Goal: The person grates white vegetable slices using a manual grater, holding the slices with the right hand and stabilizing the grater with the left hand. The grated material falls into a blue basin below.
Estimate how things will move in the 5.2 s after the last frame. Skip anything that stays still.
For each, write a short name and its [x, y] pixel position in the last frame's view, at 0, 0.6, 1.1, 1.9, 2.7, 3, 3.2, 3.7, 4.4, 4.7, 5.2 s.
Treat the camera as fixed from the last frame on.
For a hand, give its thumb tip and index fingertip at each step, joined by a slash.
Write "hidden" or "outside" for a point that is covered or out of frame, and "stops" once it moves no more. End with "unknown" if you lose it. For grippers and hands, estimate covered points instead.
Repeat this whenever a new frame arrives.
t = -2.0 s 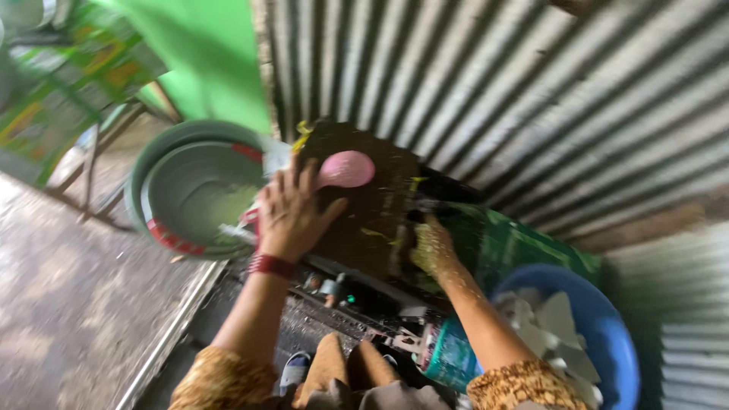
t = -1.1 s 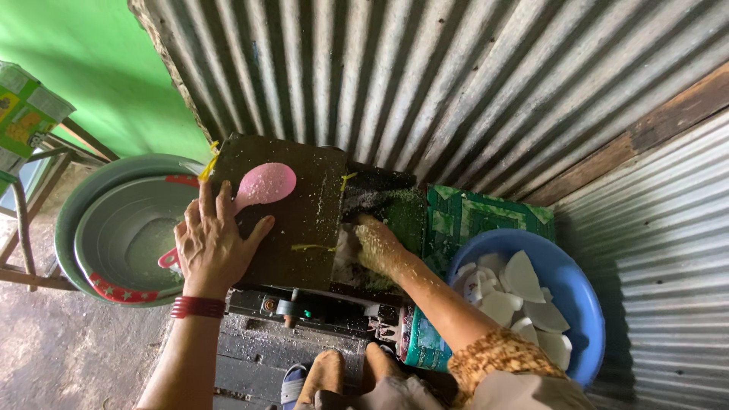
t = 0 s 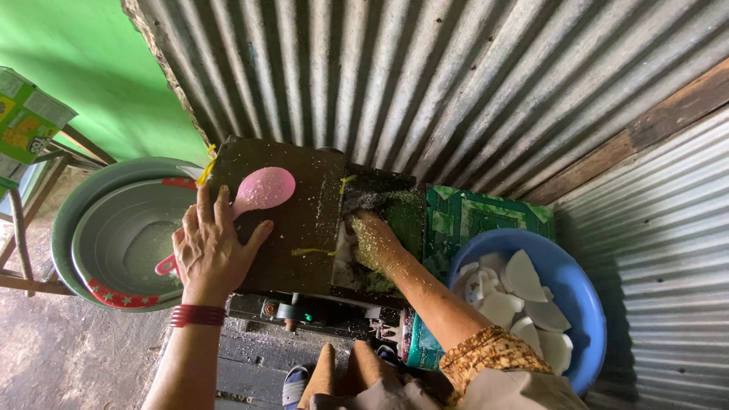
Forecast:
white coconut slices: [522, 276] [522, 276] [522, 276] [522, 276] [510, 271] [511, 266] [512, 268] [511, 274] [388, 228] [360, 250] [352, 251]
right hand: [355, 235]/[354, 224] [362, 240]/[355, 221] [360, 232]/[355, 221] [351, 219]/[347, 215] [485, 279]/[521, 265] [494, 283]/[520, 270] [493, 284]/[514, 267] [484, 279]/[511, 261] [409, 228]/[401, 216] [381, 265]/[363, 244] [355, 262]/[351, 236]

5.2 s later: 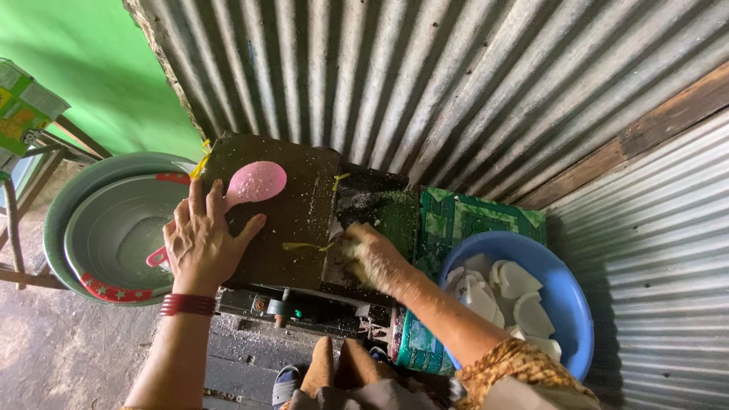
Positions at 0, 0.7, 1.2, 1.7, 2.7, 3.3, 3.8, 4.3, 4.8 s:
white coconut slices: [481, 298] [481, 298] [481, 298] [481, 298] [481, 298] [481, 298] [481, 298] [487, 286] [505, 275]
right hand: [352, 256]/[348, 232] [365, 243]/[349, 227] [364, 244]/[358, 238] [362, 244]/[356, 232] [360, 237]/[357, 235] [351, 236]/[349, 234] [344, 242]/[344, 246] [466, 270]/[470, 269] [517, 284]/[517, 259]

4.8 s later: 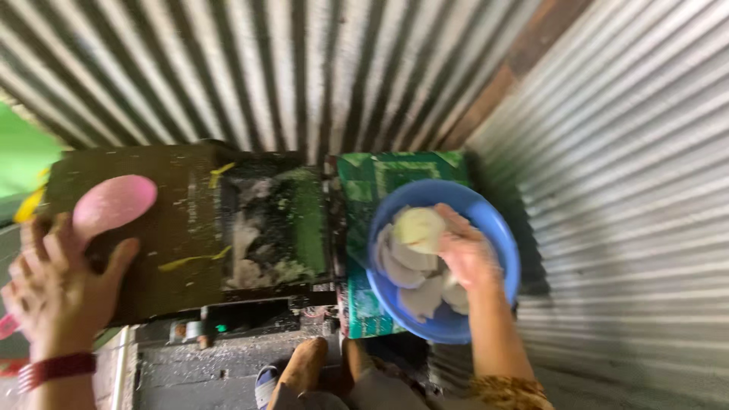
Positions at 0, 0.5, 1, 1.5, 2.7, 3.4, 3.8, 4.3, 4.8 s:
white coconut slices: [419, 230] [250, 219] [259, 216] [271, 232] [263, 244] [268, 240] [259, 237] [261, 237] [258, 244]
right hand: [436, 234]/[432, 210] [258, 243]/[248, 195] [281, 217]/[274, 201] [282, 252]/[282, 206] [301, 244]/[281, 232] [303, 246]/[293, 234] [307, 245]/[288, 228] [293, 244]/[278, 232] [290, 248]/[279, 240]

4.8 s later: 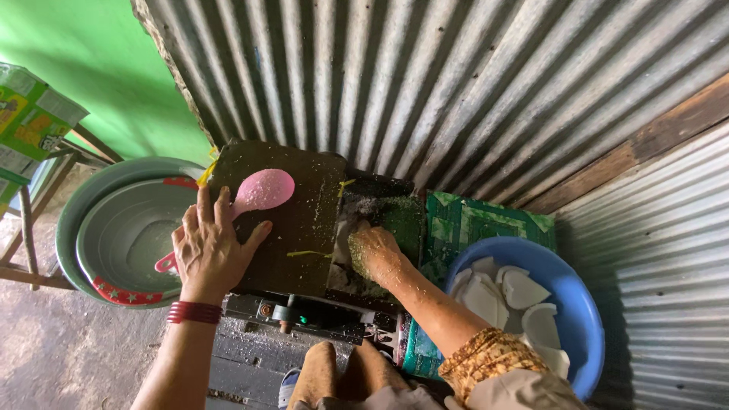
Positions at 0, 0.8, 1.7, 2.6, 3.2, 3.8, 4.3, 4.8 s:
right hand: [371, 255]/[362, 244] [369, 255]/[359, 239] [363, 245]/[362, 245] [365, 248]/[366, 251] [372, 250]/[367, 246] [366, 251]/[369, 252] [355, 248]/[350, 255] [346, 247]/[346, 248]

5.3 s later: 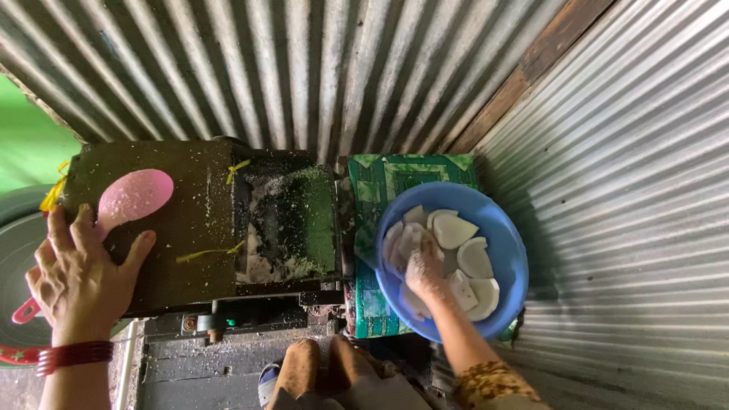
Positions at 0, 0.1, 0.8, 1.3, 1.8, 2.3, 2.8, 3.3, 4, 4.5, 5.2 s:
white coconut slices: [415, 243] [419, 246] [308, 203] [271, 215] [269, 231] [266, 230] [266, 231] [268, 235] [267, 235] hidden hidden
right hand: [409, 250]/[409, 230] [405, 259]/[408, 237] [329, 206]/[326, 177] [290, 224]/[284, 214] [278, 237]/[274, 226] [300, 234]/[286, 225] [280, 236]/[273, 218] [290, 234]/[290, 232] [292, 241]/[294, 244] [286, 246]/[286, 247] [403, 247]/[403, 238]

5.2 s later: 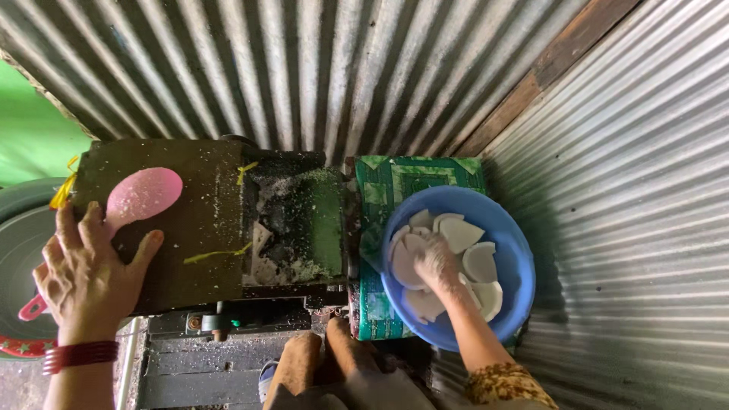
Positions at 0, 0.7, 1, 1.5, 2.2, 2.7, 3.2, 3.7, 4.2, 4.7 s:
white coconut slices: [415, 256] [415, 254] [390, 213] [268, 258] [273, 252] [268, 242] [268, 243] [266, 244] [266, 238] [261, 269]
right hand: [409, 247]/[409, 237] [429, 248]/[429, 245] [405, 226]/[405, 190] [282, 258]/[275, 230] [305, 268]/[280, 231] [296, 248]/[286, 239] [302, 252]/[297, 239] [303, 258]/[286, 237] [293, 236]/[283, 222] [301, 266]/[290, 252]

